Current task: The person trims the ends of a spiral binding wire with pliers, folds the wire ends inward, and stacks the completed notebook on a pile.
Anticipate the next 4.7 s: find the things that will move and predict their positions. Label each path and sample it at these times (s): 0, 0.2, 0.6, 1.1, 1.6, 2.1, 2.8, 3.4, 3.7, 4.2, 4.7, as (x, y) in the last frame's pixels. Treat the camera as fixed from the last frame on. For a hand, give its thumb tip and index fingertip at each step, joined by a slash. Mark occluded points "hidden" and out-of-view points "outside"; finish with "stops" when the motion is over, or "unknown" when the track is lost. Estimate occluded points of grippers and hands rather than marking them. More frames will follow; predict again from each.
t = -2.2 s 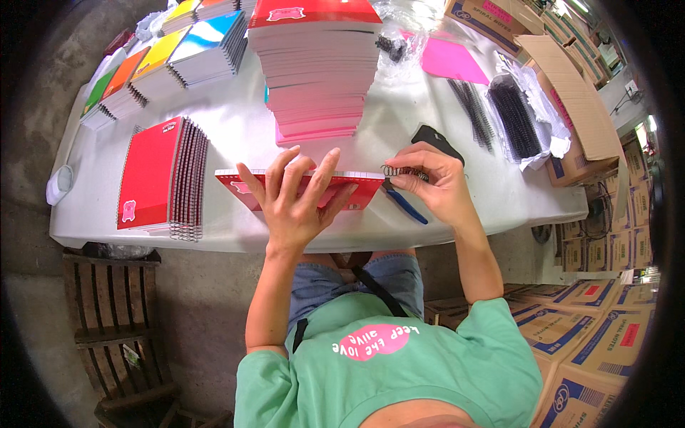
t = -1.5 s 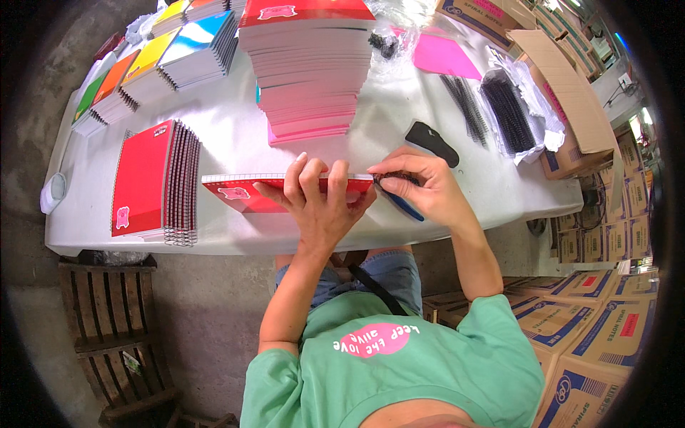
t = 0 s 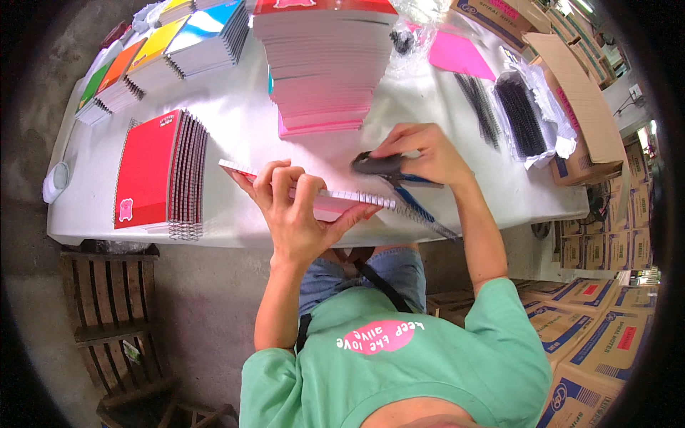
red notebook with pig sticker: (310, 198) (306, 193) (319, 199) (332, 194) (343, 198) (344, 187) (337, 181) (354, 211) (352, 205) (352, 205) (312, 177)
black spiral binding wire: (412, 214) (418, 207) (383, 197) (373, 187) (368, 187) (359, 157) (351, 143) (376, 200) (371, 194) (355, 183) (313, 158)
black rubber pad: (385, 166) (367, 157) (349, 180) (347, 134) (362, 160) (432, 97) (338, 226) (378, 176) (329, 172) (288, 153) (426, 138)
left hand: (365, 207)/(318, 194) (364, 207)/(319, 187) (340, 200)/(281, 172) (348, 191)/(284, 164) (339, 185)/(266, 150) (337, 176)/(297, 165) (315, 179)/(290, 171) (330, 196)/(298, 167) (327, 190)/(274, 153) (322, 191)/(272, 152) (266, 182)/(258, 180)
right hand: (404, 185)/(392, 174) (393, 181)/(374, 174) (368, 167)/(347, 158) (366, 147)/(340, 137) (339, 159)/(317, 142) (432, 123)/(433, 91) (353, 237)/(347, 208) (369, 187)/(345, 170) (361, 165)/(333, 156) (322, 153)/(290, 140) (431, 161)/(434, 136)

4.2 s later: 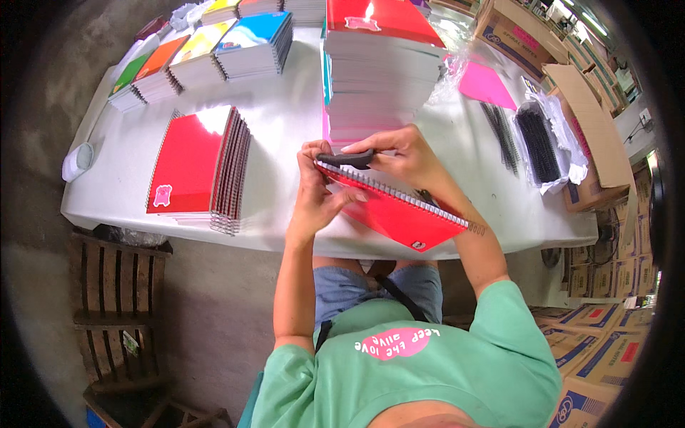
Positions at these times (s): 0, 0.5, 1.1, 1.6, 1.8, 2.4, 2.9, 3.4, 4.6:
red notebook with pig sticker: (394, 214) (362, 185) (366, 179) (371, 179) (356, 179) (188, 202) (185, 147) (193, 160) (191, 158)
red notebook with pig sticker: (380, 19) (380, 19) (380, 19) (380, 19) (380, 19) (380, 19) (380, 19) (380, 19) (418, 32)
black spiral binding wire: (398, 194) (361, 169) (370, 156) (374, 157) (356, 160) (193, 146) (247, 141) (246, 156) (221, 159)
black rubber pad: (347, 159) (456, 160) (460, 165) stops
blue-handled pliers: (426, 197) (426, 197) (398, 235) (387, 251) (383, 243) (439, 205) stops
left hand: (369, 199)/(324, 159) (319, 185)/(311, 183) (351, 204)/(339, 184) (350, 215)/(348, 191) (328, 205)/(310, 191) (143, 229)/(123, 223) (110, 208)/(116, 190) (158, 191)/(150, 184) (351, 13)/(340, 7)
right hand: (372, 164)/(346, 149) (458, 182)/(461, 159) (391, 250)/(391, 218) (391, 252)/(372, 230) (386, 253)/(378, 221) (262, 150)/(305, 38) (205, 110)/(226, 82) (216, 137)/(243, 103) (455, 89)/(484, 61)

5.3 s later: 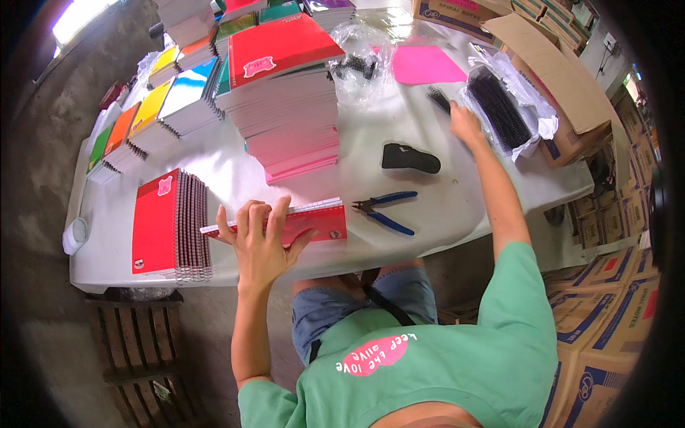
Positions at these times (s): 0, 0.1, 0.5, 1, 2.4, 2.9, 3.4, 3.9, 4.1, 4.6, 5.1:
red notebook with pig sticker: (284, 225) (283, 225) (294, 234) (294, 243) (290, 243) (296, 228) (292, 230) (295, 230) (295, 229) (283, 228) (312, 226)
black spiral binding wire: hidden hidden (461, 142) (441, 193) (382, 224) (382, 213) (386, 234) (390, 230) (395, 220) (371, 221) (356, 213)
black rubber pad: (410, 158) (410, 158) (410, 158) (410, 158) (410, 158) (410, 158) (410, 155) (381, 193) (381, 188) (368, 205) (309, 197)
left hand: (298, 220)/(287, 205) (309, 223)/(291, 203) (334, 226)/(302, 207) (339, 230)/(310, 213) (334, 234)/(314, 207) (337, 229)/(320, 195) (330, 235)/(305, 208) (345, 231)/(305, 225) (343, 232)/(304, 224) (342, 227)/(282, 196) (319, 221)/(265, 214)
right hand: (456, 116)/(457, 107) (469, 114)/(466, 107) (480, 111)/(469, 88) (415, 213)/(405, 170) (379, 234)/(359, 210) (383, 218)/(365, 210) (433, 172)/(419, 152) (364, 205)/(360, 198) (371, 210)/(358, 199) (344, 198)/(317, 192) (329, 192)/(310, 182)

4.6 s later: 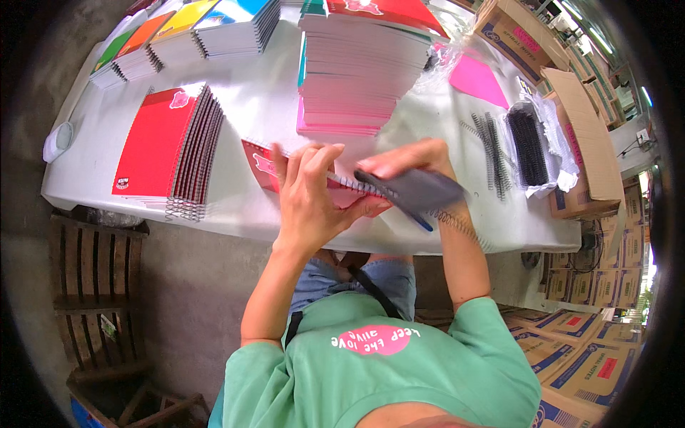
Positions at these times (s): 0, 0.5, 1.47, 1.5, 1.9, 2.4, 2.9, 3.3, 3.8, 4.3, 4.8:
red notebook with pig sticker: (319, 184) (350, 191) (370, 205) (369, 205) (357, 189) (349, 163) (362, 161) (329, 165) (242, 181) (159, 136) (161, 137)
black spiral binding wire: (420, 205) (406, 193) (382, 192) (379, 191) (360, 160) (354, 141) (369, 140) (324, 134) (228, 135) (128, 135) (130, 134)
black rubber pad: (417, 189) (358, 160) (318, 163) (300, 165) (462, 148) (457, 153) stops
blue-handled pliers: (416, 216) (416, 216) (416, 216) (416, 216) (416, 216) (415, 208) (376, 242) (389, 223) (432, 200) stops
left hand: (379, 202)/(338, 148) (358, 188)/(303, 162) (352, 189)/(285, 142) (350, 187)/(284, 141) (289, 152)/(287, 153) (314, 182)/(305, 166) (319, 191)/(325, 171) (269, 180)/(245, 168) (139, 238)/(114, 223) (114, 171)/(105, 172) (122, 176)/(119, 172)
right hand: (389, 173)/(367, 157) (377, 162)/(362, 145) (340, 148)/(313, 131) (337, 148)/(310, 134) (462, 168)/(468, 142) (393, 220)/(406, 188) (356, 251)/(353, 209) (381, 235)/(389, 197) (342, 158)/(349, 109) (186, 87)/(192, 63) (196, 83)/(205, 72)

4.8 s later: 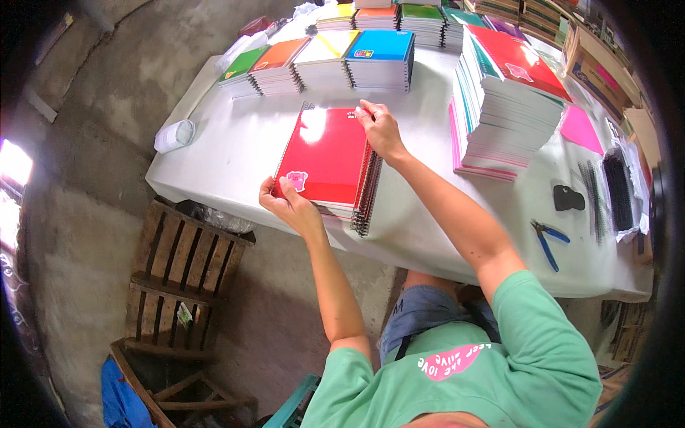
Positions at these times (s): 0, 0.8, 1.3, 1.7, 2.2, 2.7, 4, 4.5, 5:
red notebook with pig sticker: (518, 62) (518, 62) (569, 71) (516, 167) (489, 221) (485, 222) (489, 231) (493, 228) (490, 223)
black spiral binding wire: (288, 144) (309, 141) (309, 141) hidden hidden hidden hidden hidden hidden
black spiral binding wire: hidden hidden hidden hidden (583, 184) (572, 219) (553, 255) (557, 249) (557, 234)
black rubber pad: (568, 198) (568, 198) (568, 198) (568, 198) (568, 198) (568, 198) (562, 195) (584, 229) (549, 190)
right hand: (356, 111)/(361, 103) (549, 59)/(557, 58) (586, 98)/(590, 90) (543, 238)/(555, 226) (578, 179)/(579, 164) (567, 220)/(565, 203) (575, 209)/(569, 191) (569, 234)/(569, 226) (549, 209)/(549, 187)

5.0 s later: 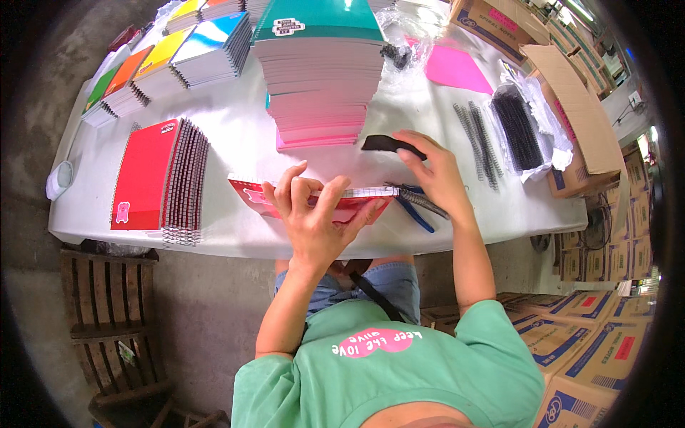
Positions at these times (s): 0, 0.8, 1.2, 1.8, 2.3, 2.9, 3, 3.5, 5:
black spiral binding wire: (409, 196) (397, 203) (414, 210) (414, 213) (399, 197) (397, 188) (392, 182) (399, 161) (403, 167)
black rubber pad: (392, 146) (382, 167) (379, 165) (428, 187) (411, 132) (409, 149) stops
blue-handled pliers: (411, 203) (411, 203) (411, 203) (411, 203) (411, 203) (411, 203) (402, 198) (533, 221) (426, 198)
left hand: (368, 202)/(340, 191) (365, 207)/(336, 193) (362, 211)/(333, 196) (369, 208)/(331, 202) (363, 206)/(340, 193) (369, 188)/(365, 174) (366, 186)/(364, 171) (366, 178)/(360, 169) (370, 181)/(365, 165)
right hand: (398, 166)/(394, 141) (399, 199)/(382, 191) (400, 181)/(384, 156) (391, 197)/(378, 186) (402, 161)/(397, 146) (408, 211)/(420, 174) (401, 218)/(412, 179) (528, 216)/(531, 193) (425, 194)/(431, 178)

